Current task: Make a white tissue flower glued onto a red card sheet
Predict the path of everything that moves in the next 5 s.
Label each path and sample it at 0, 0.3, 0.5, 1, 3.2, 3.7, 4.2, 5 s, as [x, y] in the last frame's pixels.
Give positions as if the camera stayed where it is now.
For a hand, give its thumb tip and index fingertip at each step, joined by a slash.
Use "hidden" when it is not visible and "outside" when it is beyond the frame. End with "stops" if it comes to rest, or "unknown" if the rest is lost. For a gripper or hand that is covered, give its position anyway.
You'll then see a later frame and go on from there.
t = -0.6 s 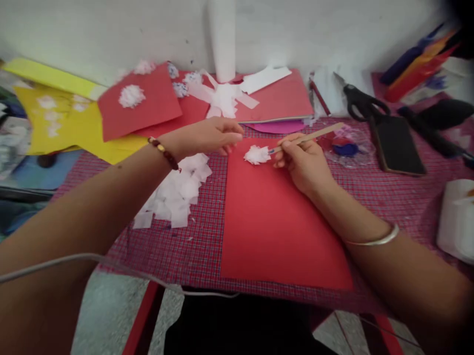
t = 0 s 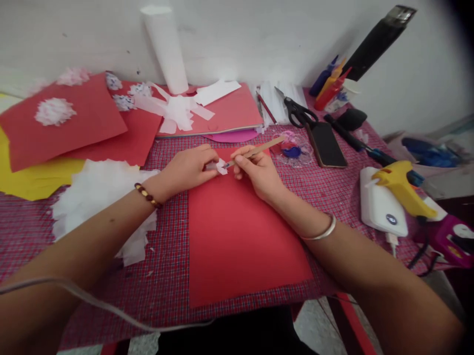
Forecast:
wooden craft stick with thin tip: [256, 152] [249, 147] [243, 152] [242, 155] [259, 154] [252, 166] stops
right hand: [235, 151]/[235, 158] [225, 154]/[227, 165] [220, 160]/[222, 169] [218, 162]/[221, 170] [231, 160]/[231, 163] [224, 170]/[223, 172] stops

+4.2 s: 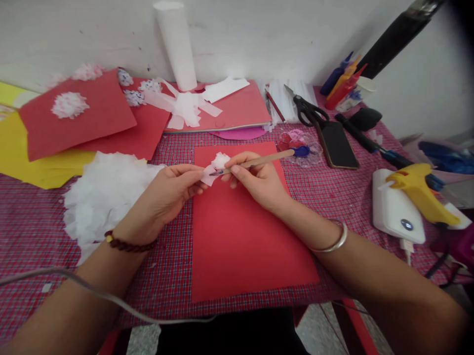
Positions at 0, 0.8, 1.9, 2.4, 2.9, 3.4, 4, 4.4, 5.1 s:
wooden craft stick with thin tip: [256, 162] [256, 159] [260, 145] [251, 147] [245, 155] [262, 145] [260, 148] [261, 154] [253, 160]
small white tissue square: [210, 176] [213, 174] [229, 163] [223, 160] [220, 165] hidden hidden hidden hidden
small white tissue square: hidden hidden hidden hidden hidden hidden [161, 175] [211, 170] [206, 173]
left hand: [208, 174]/[208, 177] [213, 174]/[210, 175] [215, 170]/[217, 166] [219, 162]/[215, 166] [217, 169]/[216, 167] [211, 158]/[210, 161] [165, 183]/[162, 191] [212, 175]/[207, 168] [205, 167]/[208, 178]
right hand: [228, 165]/[228, 167] [229, 163]/[227, 165] [240, 144]/[240, 154] [227, 154]/[228, 163] [223, 159]/[224, 170] [239, 143]/[239, 154] [239, 147]/[238, 156] [244, 150]/[236, 155] [233, 160]/[228, 166]

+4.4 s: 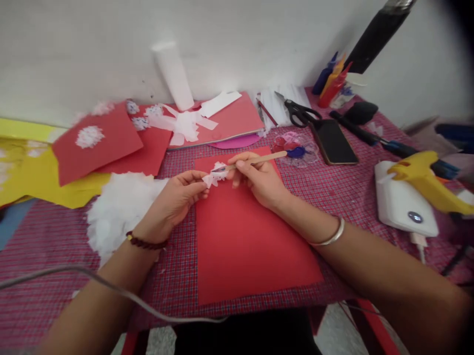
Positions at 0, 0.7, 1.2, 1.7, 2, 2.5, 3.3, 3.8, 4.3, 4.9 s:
wooden craft stick with thin tip: [252, 162] [246, 167] [244, 171] [240, 168] [244, 171] [244, 156] [244, 154] [238, 167] [255, 156] [255, 158]
small white tissue square: [210, 179] [206, 183] [206, 185] [207, 181] [215, 180] [224, 175] [222, 170] [220, 169] hidden hidden
left hand: [211, 184]/[207, 178] [204, 178]/[207, 188] [209, 193]/[213, 192] [209, 186]/[211, 188] [208, 186]/[215, 182] [228, 182]/[222, 187] [220, 173]/[218, 175] [217, 165]/[215, 179] [143, 201]/[150, 200] [140, 255]/[142, 259]
right hand: [235, 160]/[230, 164] [227, 170]/[224, 174] [223, 173]/[221, 177] [225, 167]/[223, 173] [226, 160]/[224, 178] [229, 155]/[228, 164] [226, 166]/[228, 169] [224, 170]/[224, 175] [240, 159]/[240, 164] [241, 163]/[239, 165]

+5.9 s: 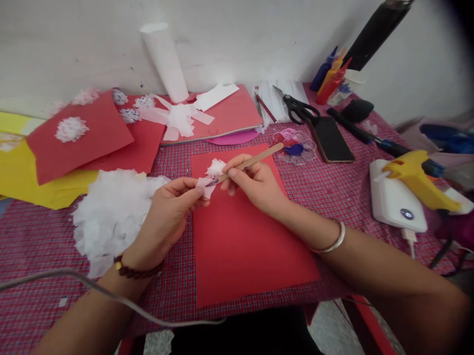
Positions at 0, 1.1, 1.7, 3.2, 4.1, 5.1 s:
wooden craft stick with thin tip: [248, 164] [255, 140] [258, 145] [261, 147] [258, 152] [250, 156]
small white tissue square: [206, 186] [219, 157] [231, 169] hidden hidden hidden
small white tissue square: hidden hidden hidden hidden [194, 174] [210, 177]
left hand: [209, 189]/[205, 188] [224, 156]/[220, 163] [223, 173]/[221, 171] [96, 222]/[100, 222] [203, 181]/[198, 182] [209, 184]/[216, 174]
right hand: [225, 168]/[226, 172] [238, 129]/[231, 142] [237, 144]/[242, 159] [243, 148]/[244, 155] [242, 150]/[241, 156] [233, 155]/[228, 161]

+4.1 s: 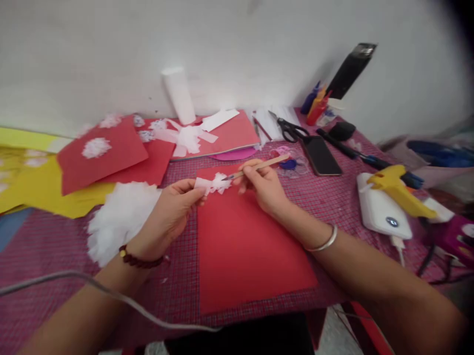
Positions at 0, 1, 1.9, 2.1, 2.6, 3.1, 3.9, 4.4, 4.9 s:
wooden craft stick with thin tip: [256, 167] [250, 170] [248, 161] [249, 163] [254, 162] [251, 164] [258, 164] [257, 166] [255, 167]
small white tissue square: [203, 185] [216, 188] [222, 177] [228, 179] [230, 182] [228, 179] hidden hidden hidden
left hand: [211, 191]/[206, 192] [215, 194]/[221, 185] [219, 185]/[225, 180] [230, 180]/[232, 165] [224, 187]/[223, 183] [224, 182]/[220, 184] [220, 175]/[217, 182] [139, 266]/[147, 262] [140, 246]/[145, 246]
right hand: [243, 166]/[242, 171] [236, 169]/[231, 174] [229, 167]/[227, 169] [236, 160]/[236, 167] [237, 164]/[242, 170] [233, 175]/[235, 178] [244, 165]/[246, 169] [240, 173]/[242, 174] [240, 174]/[241, 174]

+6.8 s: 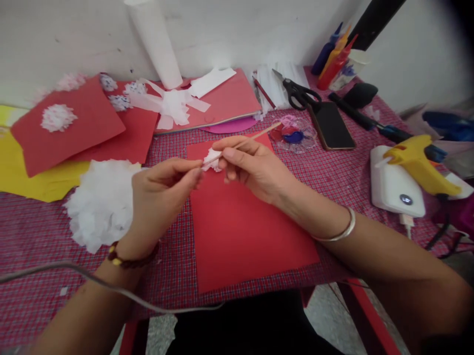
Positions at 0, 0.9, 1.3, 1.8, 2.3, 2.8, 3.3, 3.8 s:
wooden craft stick with thin tip: [245, 141] [247, 133] [231, 147] [255, 135] [254, 134] [252, 136] [254, 134] [246, 152]
small white tissue square: [210, 162] [218, 158] [211, 160] hidden hidden hidden hidden hidden
small white tissue square: hidden hidden hidden hidden hidden hidden [146, 157] [199, 165]
left hand: [201, 170]/[206, 164] [218, 156]/[214, 160] [219, 148]/[211, 160] [184, 128]/[191, 131] [126, 206]/[127, 210] [148, 212]/[146, 213] [163, 164]/[152, 169] [206, 169]/[207, 169]
right hand: [216, 146]/[214, 150] [221, 142]/[225, 154] [214, 158]/[213, 164] [236, 131]/[236, 142] [232, 137]/[233, 146] [230, 138]/[231, 149] [231, 136]/[234, 145] [215, 155]/[217, 160]

